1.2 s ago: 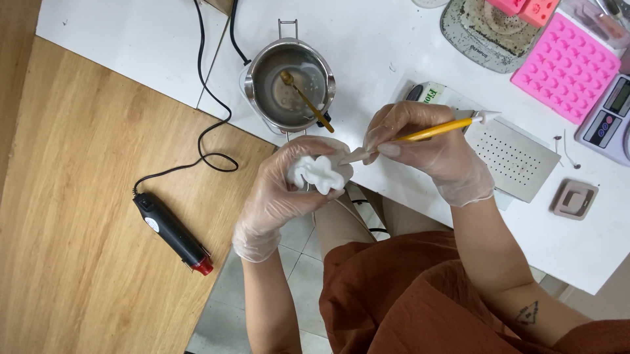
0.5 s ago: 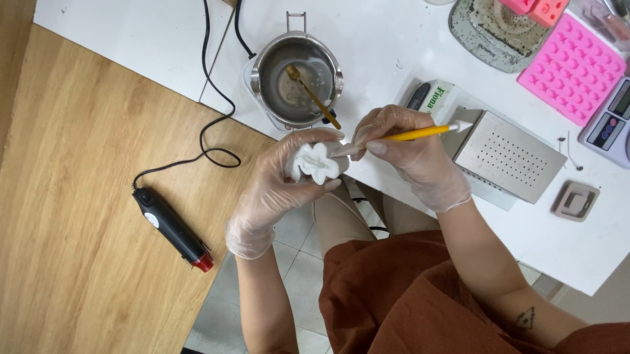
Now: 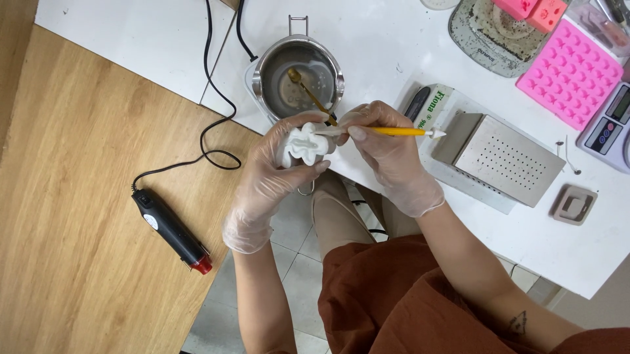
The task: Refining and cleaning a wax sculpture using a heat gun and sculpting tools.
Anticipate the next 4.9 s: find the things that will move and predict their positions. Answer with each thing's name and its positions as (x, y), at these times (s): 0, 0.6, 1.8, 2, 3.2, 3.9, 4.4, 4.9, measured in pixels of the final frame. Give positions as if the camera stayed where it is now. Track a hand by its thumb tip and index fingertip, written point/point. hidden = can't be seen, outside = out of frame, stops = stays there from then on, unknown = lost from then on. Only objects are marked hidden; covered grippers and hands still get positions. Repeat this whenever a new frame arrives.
white flower-shaped silicone mold: (306, 146) (286, 121) (260, 141) (261, 147) (470, 261) outside outside outside
yellow sculpting tool with white tips: (381, 131) (372, 106) (376, 64) (380, 61) (555, 238) outside outside outside
left hand: (327, 169)/(320, 118) (309, 136)/(290, 98) (287, 146)/(257, 115) (289, 155)/(257, 124) outside/(481, 299) outside outside/(565, 337) outside
right hand: (353, 130)/(355, 126) (335, 102)/(335, 102) (345, 64)/(349, 72) (351, 59)/(353, 72) (515, 218)/(470, 180) outside/(617, 261) outside outside

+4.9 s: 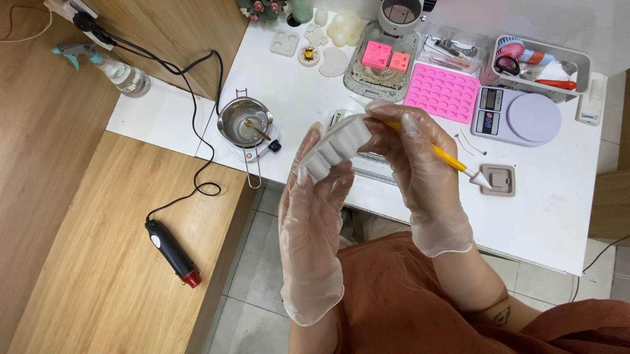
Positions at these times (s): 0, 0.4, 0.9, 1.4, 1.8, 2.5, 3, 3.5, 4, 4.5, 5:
white flower-shaped silicone mold: (334, 148) (320, 149) (306, 152) (306, 152) (306, 153) (250, 159) (249, 151) (255, 159) stops
yellow sculpting tool with white tips: (425, 146) (442, 156) (414, 188) (412, 181) (409, 177) (314, 152) (286, 136) (296, 119) (298, 126) stops
left hand: (306, 170)/(315, 132) (282, 167)/(306, 131) (307, 163)/(289, 131) (305, 162)/(293, 132) (305, 163)/(294, 131) (247, 165)/(242, 148) (245, 153)/(245, 146) (251, 159)/(254, 155) (256, 159)/(245, 150) stops
right hand: (408, 116)/(382, 112) (404, 134)/(408, 131) (369, 168)/(384, 170) (372, 162)/(384, 163) (369, 161)/(377, 160) (286, 149)/(289, 148) (266, 136)/(269, 136) (276, 122)/(281, 128) (279, 127)/(284, 134) (275, 133)/(280, 140) (280, 127)/(284, 134)

